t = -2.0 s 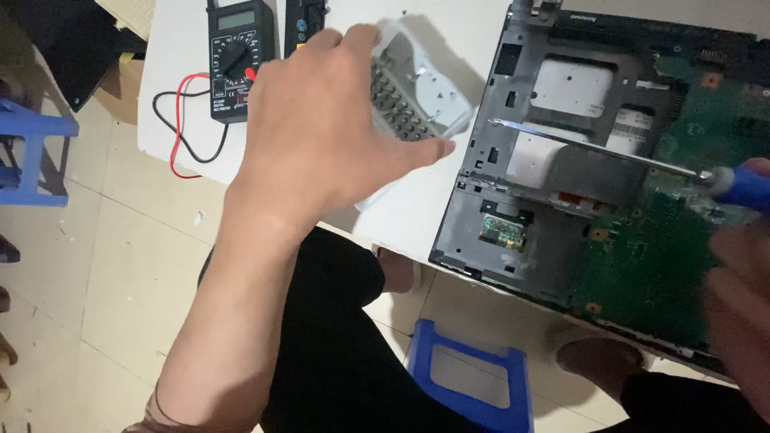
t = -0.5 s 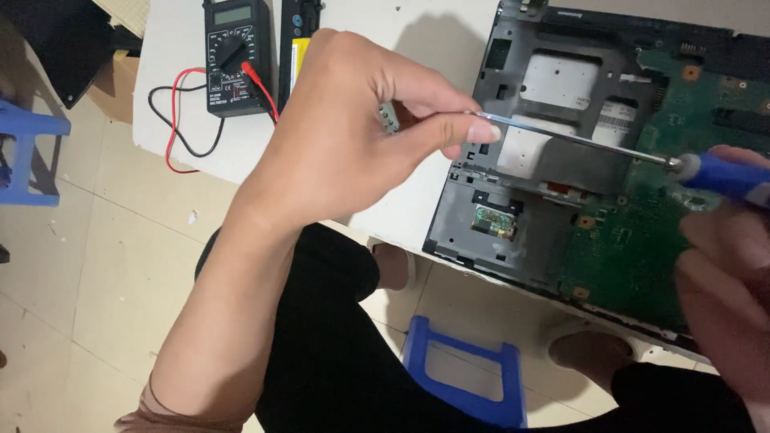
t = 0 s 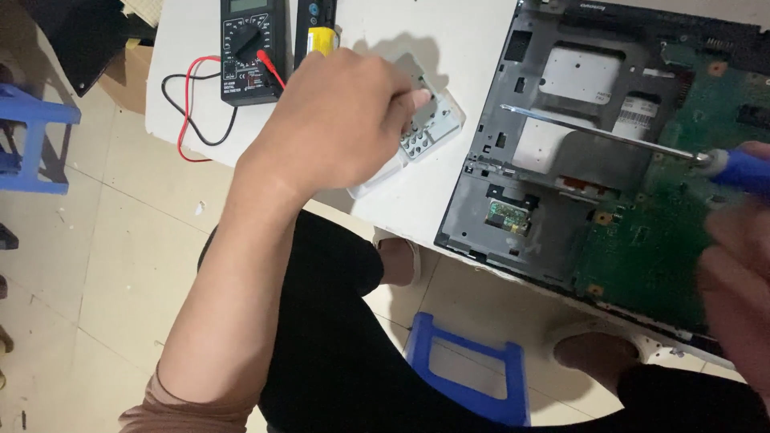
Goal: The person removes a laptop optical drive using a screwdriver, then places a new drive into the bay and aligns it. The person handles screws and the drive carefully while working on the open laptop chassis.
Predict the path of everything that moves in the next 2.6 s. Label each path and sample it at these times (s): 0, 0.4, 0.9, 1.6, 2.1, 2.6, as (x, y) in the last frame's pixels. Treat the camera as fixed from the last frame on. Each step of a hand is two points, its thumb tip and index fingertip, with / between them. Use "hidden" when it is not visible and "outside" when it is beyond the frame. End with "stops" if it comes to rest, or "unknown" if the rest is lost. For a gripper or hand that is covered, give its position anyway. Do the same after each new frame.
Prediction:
blue-handled screwdriver: (712, 162) (708, 160) (712, 142) (745, 140) (762, 146) outside
tiny screw: hidden hidden hidden (631, 239) (708, 234) hidden
left hand: (416, 96)/(384, 123) (427, 106)/(389, 127) (450, 62)/(398, 104) (626, 267)/(656, 243) (690, 244)/(720, 239) (666, 133)/(662, 156)
right hand: (760, 208)/(734, 158) outside/(741, 156) outside/(744, 131) outside outside outside

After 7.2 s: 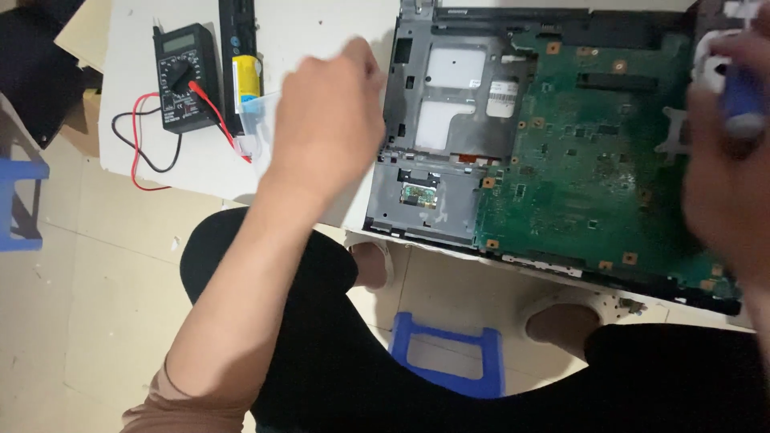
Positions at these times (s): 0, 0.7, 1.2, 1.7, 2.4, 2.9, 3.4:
blue-handled screwdriver: (741, 102) outside outside outside outside outside hidden
left hand: (362, 80)/(362, 81) (298, 105)/(296, 108) (277, 136)/(284, 131) (296, 98)/(285, 95) (528, 147)/(519, 154) (505, 143)/(499, 152) (631, 239)/(629, 164)
right hand: (697, 94)/(711, 45) outside unknown

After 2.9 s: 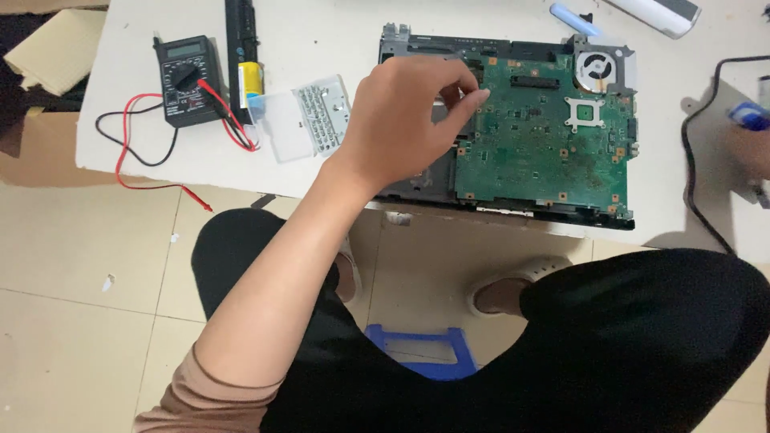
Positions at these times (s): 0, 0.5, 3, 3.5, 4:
laptop optical drive: hidden hidden (393, 90) (416, 76) (412, 62)
left hand: (481, 96)/(475, 108) (568, 110)/(553, 109) (400, 93)/(339, 46) (387, 93)/(384, 53) (393, 72)/(380, 69)

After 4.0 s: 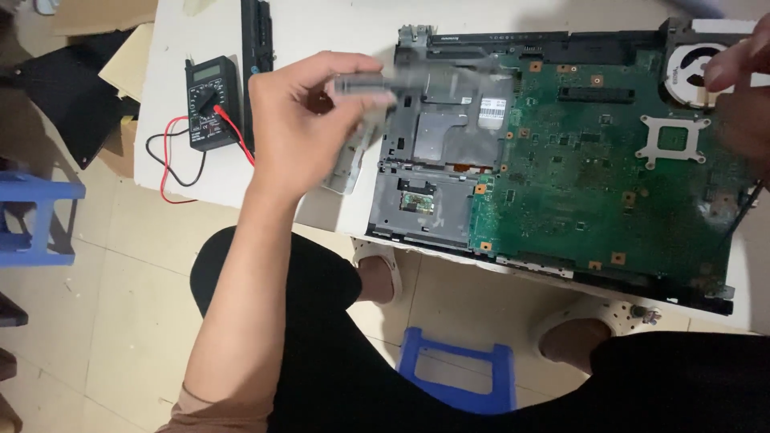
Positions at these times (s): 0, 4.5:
laptop optical drive: (403, 84) (389, 95)
left hand: (380, 98)/(360, 98) (412, 69)/(337, 32)

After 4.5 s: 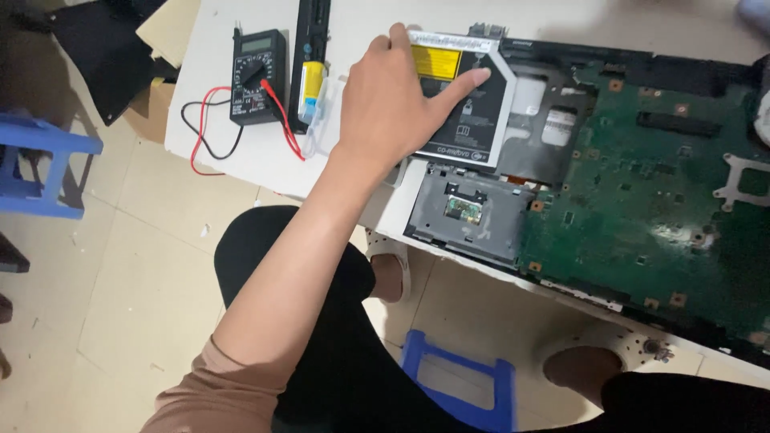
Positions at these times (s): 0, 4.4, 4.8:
laptop optical drive: (448, 99) (516, 119) (514, 117)
left hand: (480, 75)/(402, 24) (565, 119)/(497, 38) (567, 116)/(484, 46)

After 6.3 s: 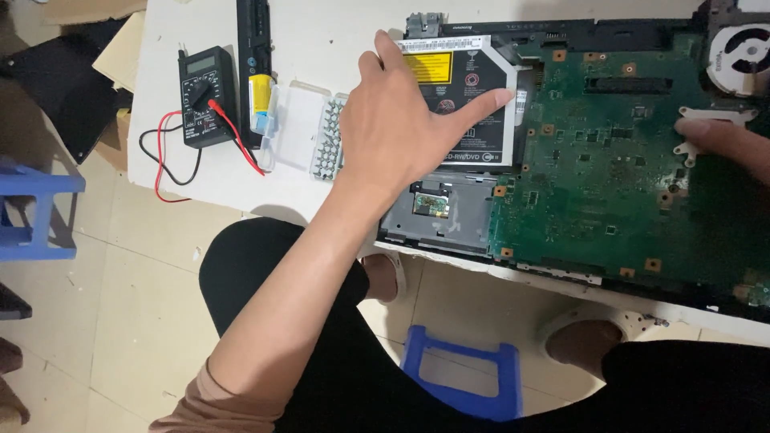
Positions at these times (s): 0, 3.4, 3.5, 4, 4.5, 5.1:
blue-handled screwdriver: hidden (555, 256) (517, 271) (489, 276) (471, 281) (469, 278)
left hand: (500, 96)/(382, 31) (498, 88)/(430, 24) (498, 89)/(423, 23) (498, 92)/(423, 31) (498, 93)/(428, 33) (502, 92)/(414, 40)
right hand: (672, 136)/(674, 120) (524, 327)/(534, 288) (514, 366)/(515, 282) (481, 358)/(468, 306) (445, 347)/(453, 316) (440, 331)/(453, 314)

